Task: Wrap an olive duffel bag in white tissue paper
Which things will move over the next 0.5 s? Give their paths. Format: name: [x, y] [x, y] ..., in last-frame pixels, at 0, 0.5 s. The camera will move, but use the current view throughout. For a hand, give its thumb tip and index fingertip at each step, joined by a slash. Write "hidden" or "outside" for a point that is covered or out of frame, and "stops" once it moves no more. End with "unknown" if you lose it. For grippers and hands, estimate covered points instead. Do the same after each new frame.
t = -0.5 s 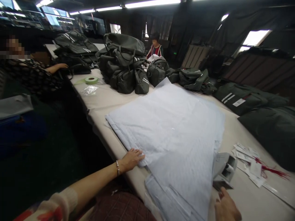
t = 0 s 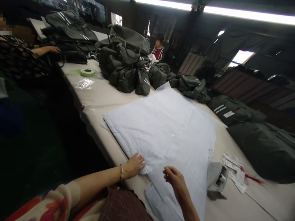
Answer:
right hand: [166, 168]/[165, 170] [148, 158]/[151, 163]

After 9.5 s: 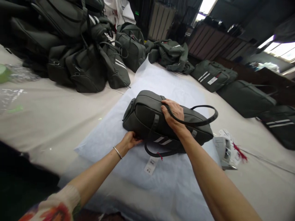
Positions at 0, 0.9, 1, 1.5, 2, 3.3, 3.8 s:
olive duffel bag with white stripes: [166, 125] [158, 122] [158, 122] [158, 122] [162, 128] [164, 143] [156, 152]
left hand: [139, 137]/[138, 134] [121, 124]/[124, 119] [122, 123]/[125, 120] [126, 113]/[126, 110] [126, 109]/[126, 109] [198, 117]/[203, 107] [206, 147]/[202, 137]
right hand: [165, 108]/[164, 103] [164, 123]/[170, 111] [167, 147]/[169, 134] [199, 153]/[196, 144] [188, 150]/[187, 142] [187, 119]/[184, 126] [197, 145]/[200, 142]

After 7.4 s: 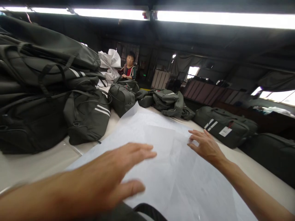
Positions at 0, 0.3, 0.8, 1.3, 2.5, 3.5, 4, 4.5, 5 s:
white tissue paper sheet: [175, 175] [154, 184] [159, 209] hidden outside outside outside outside outside
left hand: [135, 187]/[154, 158] [150, 135]/[163, 129] [114, 120]/[108, 127] unknown
right hand: [189, 145]/[190, 144] [223, 214]/[213, 211] unknown

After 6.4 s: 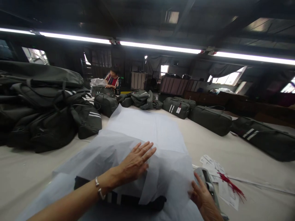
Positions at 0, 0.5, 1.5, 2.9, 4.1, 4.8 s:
white tissue paper sheet: [136, 167] [132, 164] [129, 155] [122, 207] [120, 217] [124, 196]
left hand: [144, 162]/[155, 150] [143, 215]/[144, 179] outside unknown
right hand: [193, 180]/[196, 174] [135, 162]/[137, 150] outside outside unknown

